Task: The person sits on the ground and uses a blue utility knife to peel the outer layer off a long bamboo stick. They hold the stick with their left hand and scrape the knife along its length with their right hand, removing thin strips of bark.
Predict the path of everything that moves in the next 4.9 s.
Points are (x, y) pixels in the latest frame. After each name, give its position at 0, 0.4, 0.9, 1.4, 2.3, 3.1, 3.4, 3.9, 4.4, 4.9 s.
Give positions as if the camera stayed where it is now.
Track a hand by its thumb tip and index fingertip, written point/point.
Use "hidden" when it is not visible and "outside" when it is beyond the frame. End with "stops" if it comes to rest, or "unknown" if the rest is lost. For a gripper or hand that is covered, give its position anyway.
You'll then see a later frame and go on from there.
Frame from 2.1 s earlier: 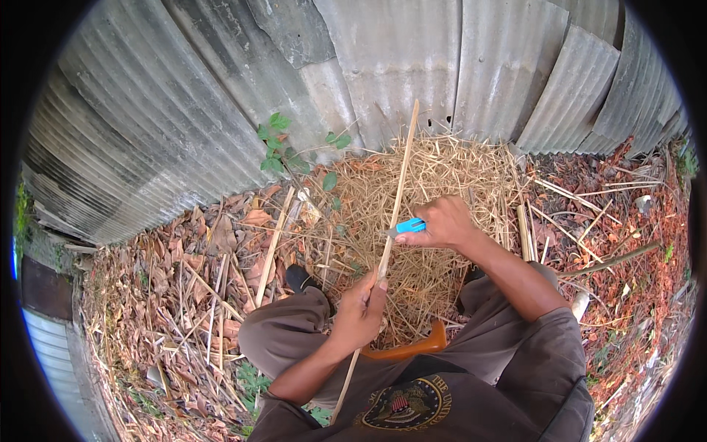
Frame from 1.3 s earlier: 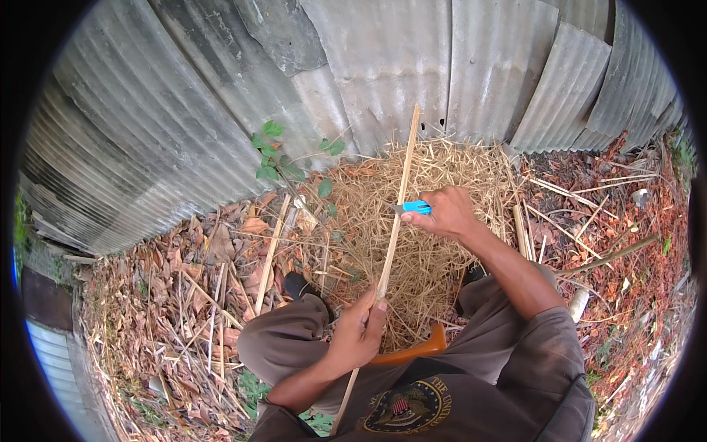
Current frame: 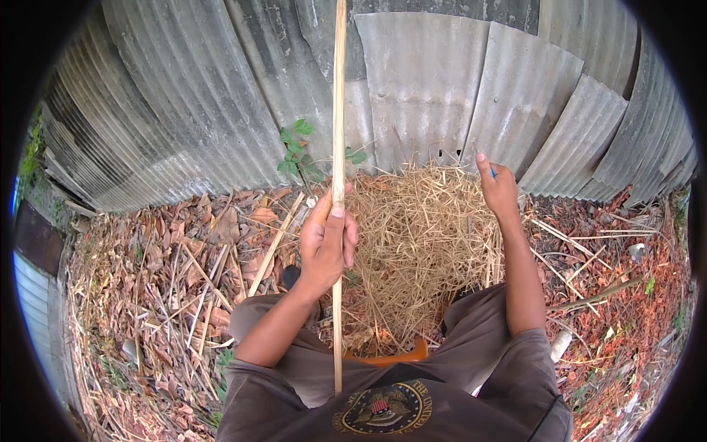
long bamboo stick: (338, 182) (270, 90) (417, 182) (459, 187) (398, 175) (413, 192) (397, 196) (428, 217) (407, 186) (408, 193)
blue utility knife: (492, 172) (456, 191) (496, 170) (529, 163) (423, 224) (423, 225) (405, 245) (473, 168) (432, 224) (417, 227)
left hand: (336, 203)/(344, 181) (320, 91)/(326, 87) (452, 186)/(453, 180) (359, 247)/(348, 250) (383, 241)/(389, 258) (383, 262)/(389, 281) (373, 259)/(377, 274) (388, 291)/(391, 309) (375, 271)/(384, 256) (373, 279)/(370, 256)
right hand: (478, 155)/(486, 185) (440, 183)/(448, 201) (488, 149)/(472, 160) (529, 143)/(515, 155) (400, 235)/(427, 226) (407, 222)/(436, 222) (393, 242)/(422, 238) (459, 166)/(474, 189) (414, 227)/(439, 229) (397, 237)/(428, 233)

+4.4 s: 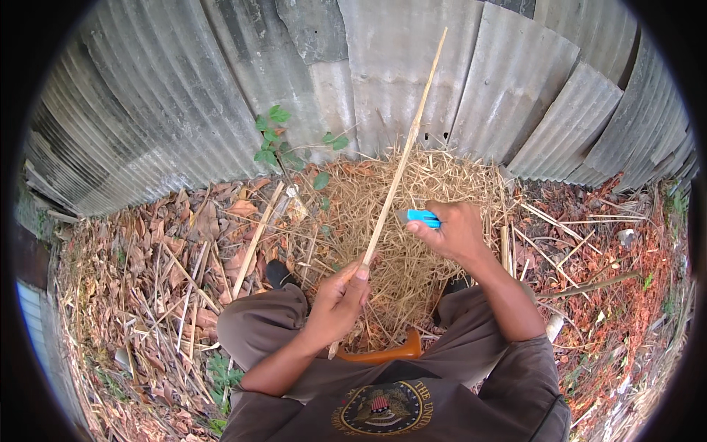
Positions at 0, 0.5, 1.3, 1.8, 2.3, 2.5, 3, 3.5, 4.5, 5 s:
long bamboo stick: (398, 177) (399, 184) (431, 202) (393, 186) (410, 203) (450, 220) (392, 191) (409, 212) (397, 190) (399, 190)
blue utility knife: (425, 218) (409, 220) (410, 213) (411, 209) (446, 171) (514, 155) (406, 220) (454, 154) (412, 214) (416, 228)
left hand: (366, 274)/(374, 255) (364, 281)/(360, 255) (376, 310)/(376, 281) (364, 283)/(359, 258) (373, 305)/(373, 278) (383, 317)/(386, 289) (365, 289)/(365, 261) (377, 303)/(380, 278) (373, 286)/(378, 260) (370, 289)/(374, 264)
right hand: (407, 223)/(433, 222) (387, 233)/(421, 226) (514, 139)/(513, 170) (388, 225)/(422, 219) (432, 170)/(456, 178) (490, 138)/(497, 165) (386, 236)/(421, 223) (450, 158)/(469, 170) (395, 219)/(428, 212) (400, 233)/(431, 229)

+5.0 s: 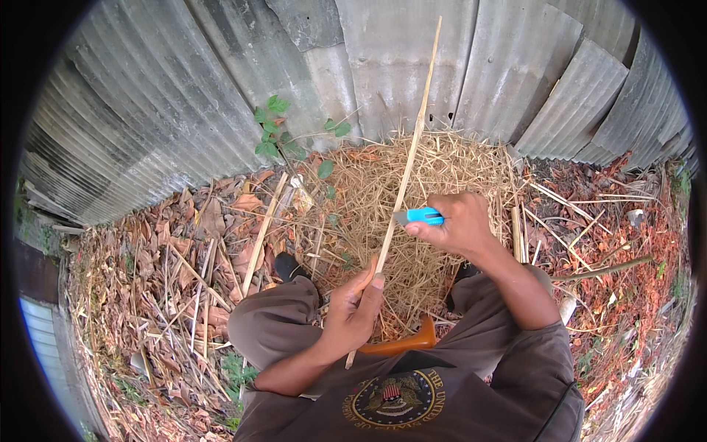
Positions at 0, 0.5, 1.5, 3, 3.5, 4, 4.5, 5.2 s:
long bamboo stick: (407, 177) (401, 177) (400, 177) (425, 176) (399, 172) (421, 198) (429, 191) (432, 184)
blue utility knife: (426, 215) (411, 224) (417, 230) (521, 142) (417, 219) (448, 175) (465, 145) (460, 153)
left hand: (382, 283)/(385, 256) (379, 287)/(376, 257) (380, 276)/(390, 257) (388, 301)/(402, 282) (381, 284)/(395, 276) (395, 306)/(408, 299) (401, 290)/(413, 283) (402, 295)/(413, 287)
right hand: (410, 222)/(442, 216) (391, 238)/(427, 222) (398, 239)/(431, 223) (505, 124)/(511, 157) (401, 223)/(437, 209) (423, 188)/(454, 184) (446, 153)/(472, 148) (442, 157)/(467, 161)

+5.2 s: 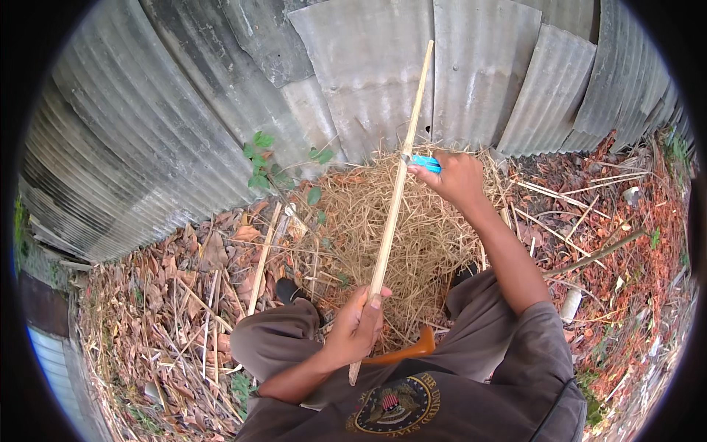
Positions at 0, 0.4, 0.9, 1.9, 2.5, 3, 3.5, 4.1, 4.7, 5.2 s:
long bamboo stick: (397, 197) (359, 166) (376, 179) (426, 167) (356, 131) (336, 210) (347, 217) (353, 237) (360, 253) (370, 262)
blue utility knife: (428, 164) (498, 135) (395, 209) hidden (401, 182) (398, 200) (392, 190) (380, 210) (390, 216) (409, 197)
left hand: (378, 301)/(389, 293) (353, 296)/(365, 287) (368, 276)/(374, 265) (383, 324)/(394, 314) (397, 280)/(399, 268) (337, 229)/(327, 188) (348, 232)/(361, 250) (355, 258)/(360, 269) (366, 288)/(357, 294) (366, 306)/(357, 307)
right hand: (409, 170)/(438, 171) (487, 123)/(498, 151) (377, 223)/(411, 211) (474, 118)/(486, 148) (369, 180)/(362, 193) (411, 201)/(392, 194) (374, 206)/(394, 183) (362, 232)/(398, 211) (379, 215)/(413, 211) (392, 208)/(424, 200)

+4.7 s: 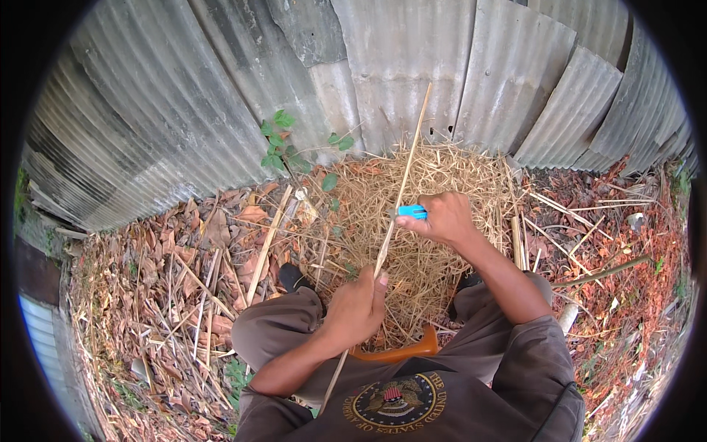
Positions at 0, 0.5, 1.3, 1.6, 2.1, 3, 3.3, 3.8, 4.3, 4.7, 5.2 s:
long bamboo stick: (384, 249) (393, 259) (378, 243) (380, 247) (383, 254) (404, 262) (380, 246) (403, 262) (408, 279) (415, 282) (383, 252)
blue utility knife: (414, 212) (435, 195) (428, 213) (404, 238) (408, 232) (410, 229) (411, 229) (458, 165) (475, 158) (451, 189) (410, 236)
left hand: (388, 285)/(376, 290) (386, 304)/(376, 304) (372, 277)/(385, 269) (377, 283)/(377, 260) (386, 293)/(381, 265) (393, 307)/(404, 292) (376, 279)/(378, 256) (389, 302)/(387, 274) (391, 322)/(392, 292) (393, 320)/(399, 288) (382, 289)/(379, 259)
right hand: (406, 211)/(436, 210) (419, 205)/(448, 200) (412, 218)/(442, 221) (387, 254)/(421, 241) (396, 233)/(427, 225) (512, 138)/(518, 169) (393, 242)/(424, 234) (427, 184)/(454, 194) (458, 158)/(479, 170) (539, 135)/(541, 166) (394, 253)/(425, 238)

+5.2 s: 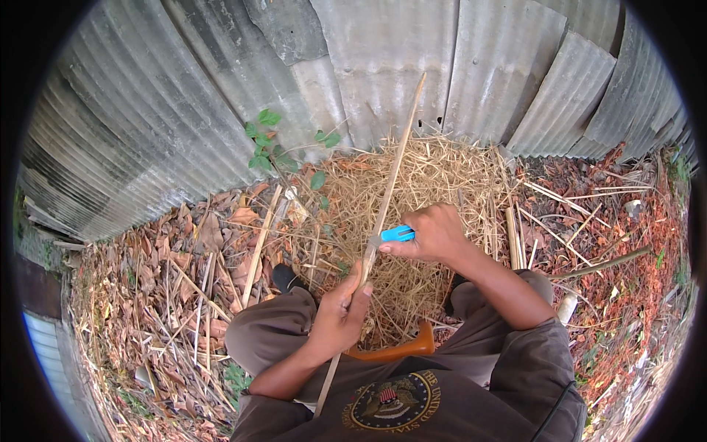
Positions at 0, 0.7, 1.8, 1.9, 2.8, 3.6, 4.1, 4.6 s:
long bamboo stick: (370, 252) (399, 278) (373, 259) (382, 267) (382, 262) (378, 271) (405, 290) (362, 250)
blue utility knife: (399, 234) (492, 141) (401, 237) (426, 190) (414, 234) (408, 234) (493, 149) (432, 210)
left hand: (370, 290)/(366, 259) (382, 325)/(384, 293) (369, 303)/(370, 279) (373, 311)/(374, 286) (372, 313)/(365, 280) (371, 321)/(366, 291) (379, 341)/(379, 308) (357, 284)/(368, 286)
right hand: (381, 253)/(415, 236) (477, 131)/(494, 159) (384, 245)/(416, 233) (401, 212)/(433, 209) (391, 254)/(427, 231) (405, 219)/(435, 218) (473, 146)/(494, 167) (418, 213)/(444, 218)

